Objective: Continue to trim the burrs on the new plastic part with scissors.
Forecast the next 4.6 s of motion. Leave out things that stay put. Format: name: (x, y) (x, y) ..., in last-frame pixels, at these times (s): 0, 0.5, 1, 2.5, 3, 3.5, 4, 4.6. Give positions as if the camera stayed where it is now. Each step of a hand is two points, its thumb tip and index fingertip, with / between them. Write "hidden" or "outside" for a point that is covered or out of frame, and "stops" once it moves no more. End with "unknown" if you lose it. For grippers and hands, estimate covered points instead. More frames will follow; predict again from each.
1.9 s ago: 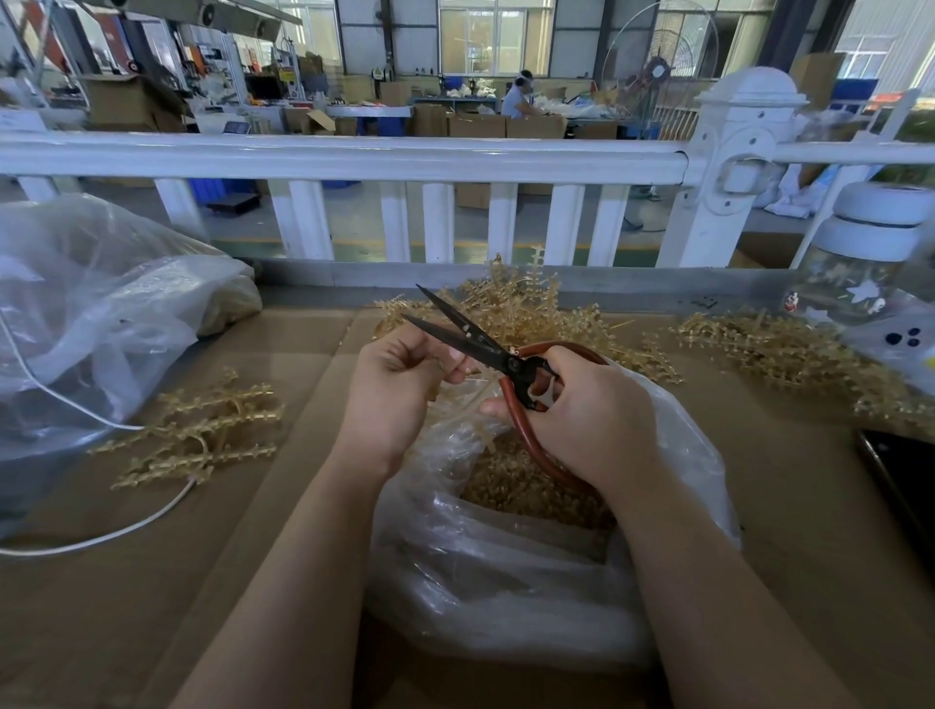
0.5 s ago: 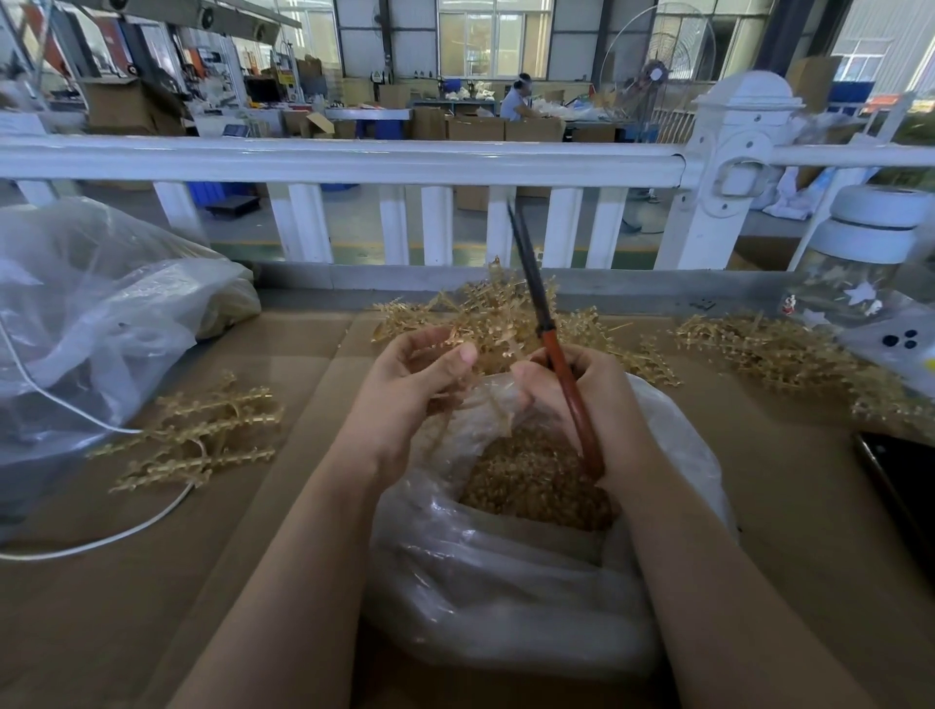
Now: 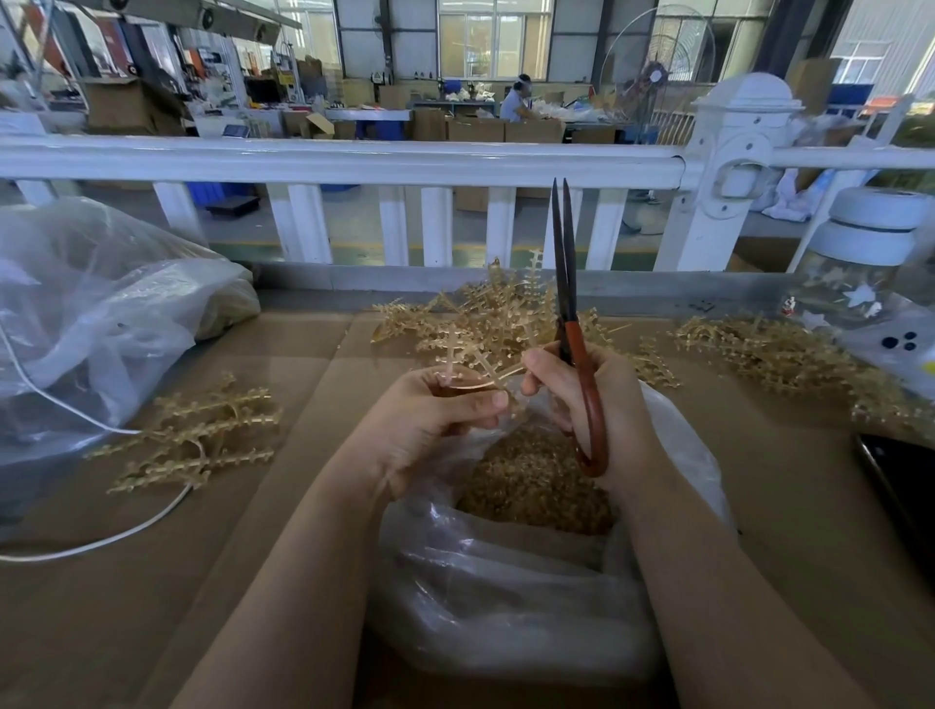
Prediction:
red-handled scissors: (570, 325) (536, 343) (528, 348) (505, 380) stops
golden plastic sprig: (470, 365) (439, 352) (436, 351) (394, 328) (400, 325) (409, 329) (407, 326) (400, 333)
left hand: (510, 410)/(506, 401) (474, 364)/(471, 365) (491, 382)/(480, 369) (439, 364)/(435, 347) (442, 352)/(450, 351) (443, 365)/(457, 362) (445, 357)/(448, 355) (437, 350)/(445, 348)
right hand: (522, 353)/(526, 369) (495, 365)/(505, 389) (493, 378)/(498, 386) (474, 410)/(503, 390) (474, 407)/(512, 384) (478, 405)/(517, 387) (478, 400)/(518, 394) (475, 401)/(503, 386)

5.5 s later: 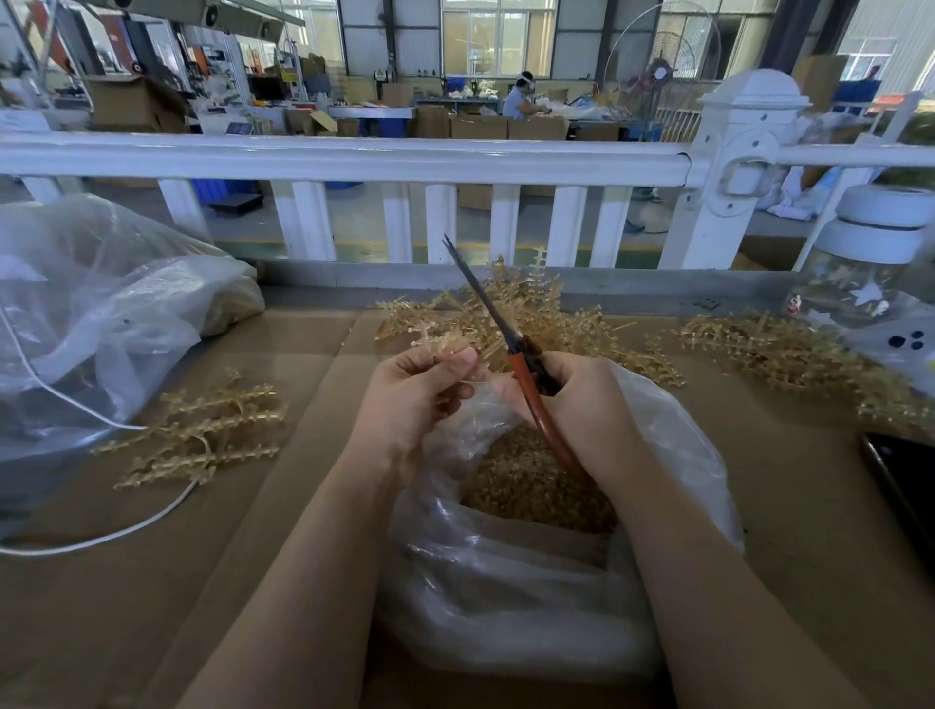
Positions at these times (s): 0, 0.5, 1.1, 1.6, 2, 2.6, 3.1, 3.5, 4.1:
red-handled scissors: (519, 352) (514, 371) (513, 371) (514, 369) (513, 369) (510, 370) (517, 358) (518, 353) (525, 349)
golden plastic sprig: (450, 355) (432, 353) (432, 352) (427, 349) (418, 345) (414, 344) (448, 354) (466, 356) (465, 374)
left hand: (482, 356)/(481, 364) (443, 345)/(454, 353) (450, 353)/(455, 354) (443, 349)/(443, 349) (437, 341)/(436, 341) (435, 341)/(436, 341) (462, 359)/(456, 351) (487, 350)/(481, 345) (464, 346)/(477, 354)
right hand: (487, 381)/(504, 390) (480, 398)/(513, 374) (480, 395)/(517, 385) (485, 395)/(516, 381) (484, 396)/(523, 392) (479, 394)/(521, 393) (480, 379)/(503, 400) (494, 383)/(503, 390) (497, 381)/(508, 388)

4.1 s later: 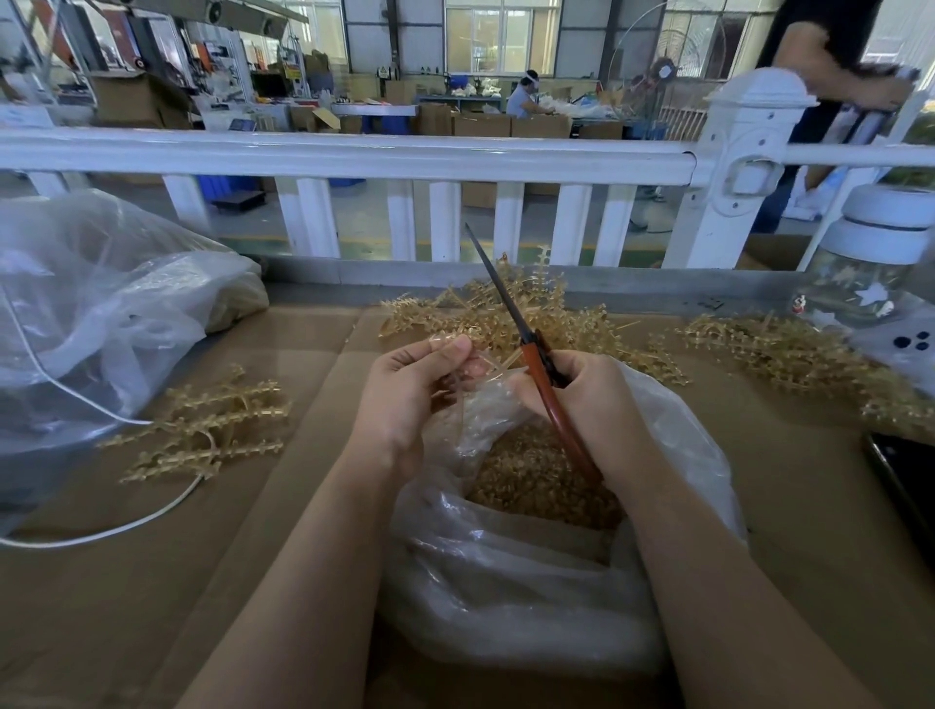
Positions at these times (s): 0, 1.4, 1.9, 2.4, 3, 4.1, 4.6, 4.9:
red-handled scissors: (530, 346) (515, 369) (514, 368) (548, 336) (564, 328) (518, 370) stops
golden plastic sprig: (470, 371) (453, 347) (454, 346) (482, 358) (489, 337) (425, 322) (418, 318) (416, 317)
left hand: (470, 343)/(482, 351) (455, 334)/(463, 343) (451, 335)/(459, 342) (481, 336)/(490, 358) (497, 386)/(510, 394) (454, 343)/(469, 347) (450, 338)/(459, 346) (451, 336)/(458, 344)
right hand: (502, 379)/(514, 386) (478, 400)/(508, 377) (478, 402)/(507, 385) (519, 362)/(529, 383) (533, 351)/(539, 371) (484, 402)/(518, 375) stops

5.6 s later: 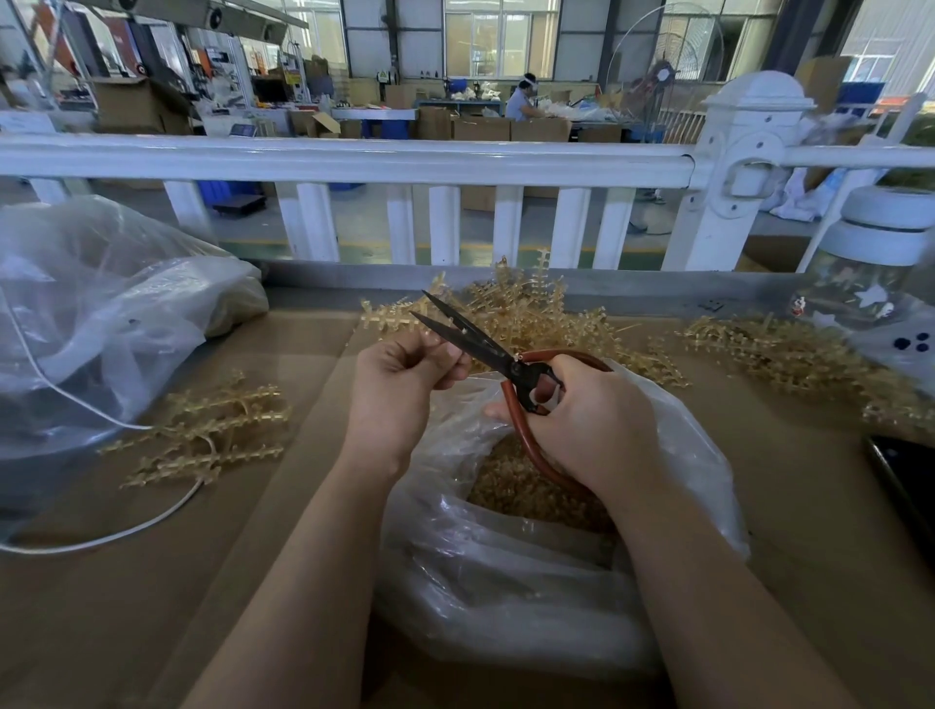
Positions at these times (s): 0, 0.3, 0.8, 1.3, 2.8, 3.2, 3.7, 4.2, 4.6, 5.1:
red-handled scissors: (516, 373) (517, 373) (515, 374) (518, 376) (517, 378) (517, 378) (514, 376) (541, 343) (541, 342) (524, 365)
golden plastic sprig: (418, 314) (416, 311) (418, 310) (415, 313) (434, 335) (434, 332) (434, 328) (476, 343) (479, 344) (466, 349)
left hand: (449, 350)/(464, 353) (448, 355)/(455, 365) (454, 359)/(461, 367) (452, 365)/(468, 367) (458, 353)/(465, 379) (457, 352)/(465, 382) (459, 347)/(467, 377) (498, 373)/(524, 390) (512, 360)/(501, 384) (460, 349)/(457, 355)
right hand: (484, 397)/(529, 393) (487, 394)/(523, 381) (483, 402)/(514, 379) (487, 400)/(518, 386) (484, 403)/(520, 396) (489, 411)/(528, 410) (484, 410)/(513, 393) (503, 371)/(512, 382) (505, 374)/(517, 381) (485, 399)/(516, 375)

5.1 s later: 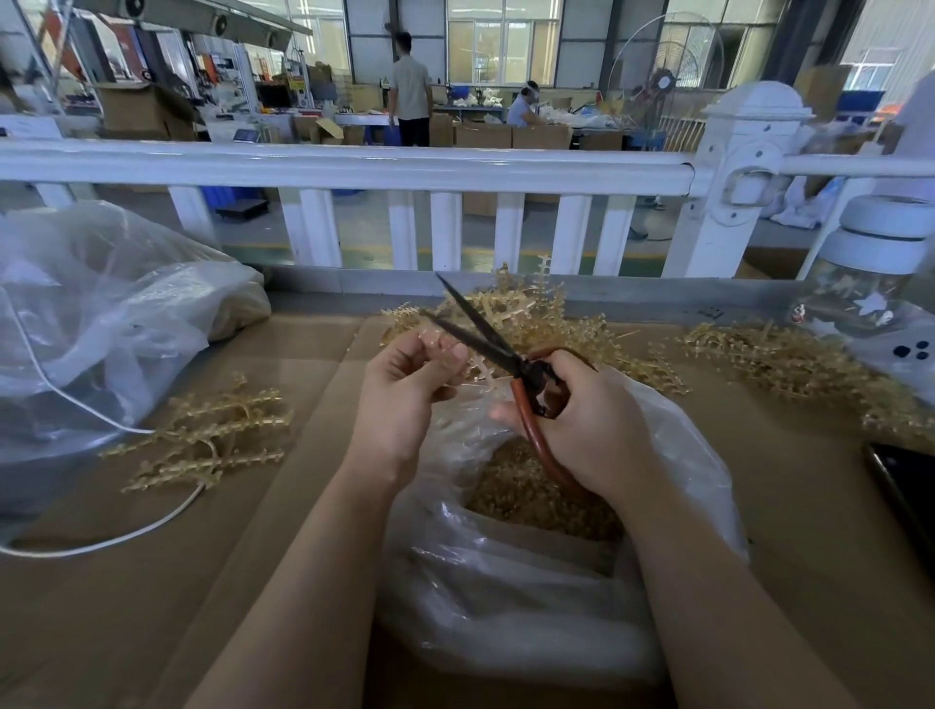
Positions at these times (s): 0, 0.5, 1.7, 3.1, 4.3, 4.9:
red-handled scissors: (523, 371) (522, 378) (523, 377) (520, 381) (534, 358) (533, 352)
golden plastic sprig: (466, 355) (464, 369) (457, 363) (448, 355) (473, 365) (481, 370)
left hand: (461, 355)/(457, 361) (463, 363)/(472, 356) (452, 350)/(459, 355) (450, 355)/(469, 341) (448, 349)/(452, 354) (459, 365)/(461, 367)
right hand: (485, 405)/(516, 381) (490, 407)/(528, 393) (505, 393)/(536, 398) (506, 393)/(527, 403) (512, 383)/(521, 404) (504, 401)/(508, 395)

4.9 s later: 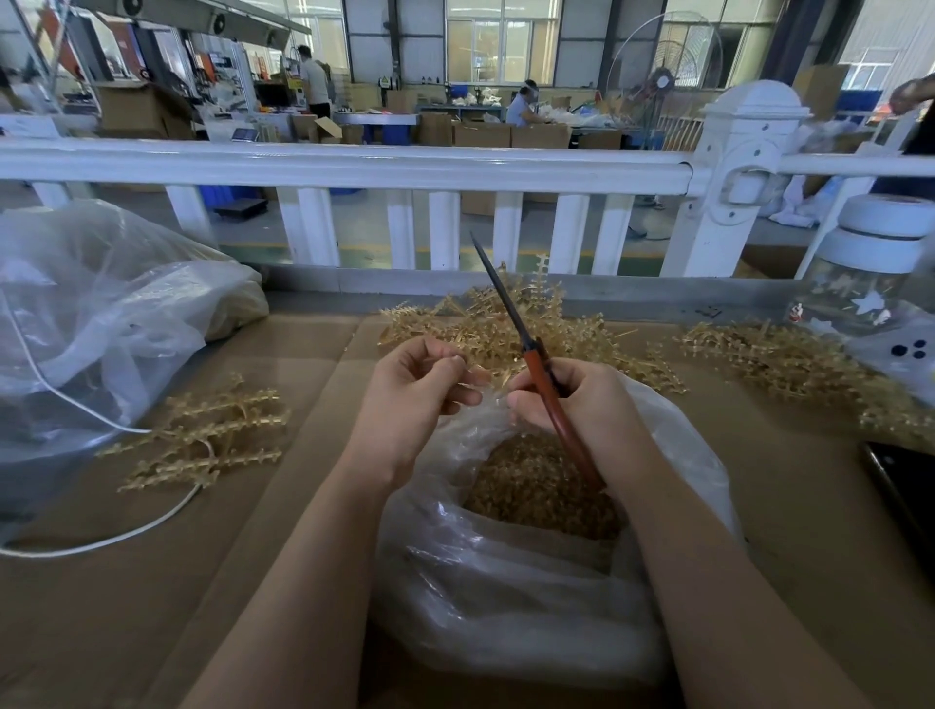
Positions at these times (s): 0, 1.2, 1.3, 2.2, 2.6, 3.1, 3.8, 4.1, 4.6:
red-handled scissors: (532, 351) (531, 358) (521, 367) (511, 377) (515, 371) (514, 373) (534, 346) (541, 342) (534, 349)
golden plastic sprig: (479, 368) (427, 322) (422, 322) (429, 323) (437, 324) (438, 325) (474, 350) (480, 363) (483, 364)
left hand: (457, 363)/(459, 365) (464, 352)/(457, 346) (463, 351)/(454, 347) (460, 352)/(465, 355) (477, 357)/(475, 361) (477, 358)/(483, 363) (509, 386)/(506, 381) (491, 345)/(454, 391) (487, 362)/(486, 369)
right hand: (503, 400)/(506, 394) (493, 385)/(518, 383) (484, 398)/(514, 392) (473, 413)/(503, 383) (478, 409)/(516, 384) (478, 409)/(514, 389) (505, 378)/(509, 390) (511, 374)/(516, 386) (504, 377)/(514, 383)

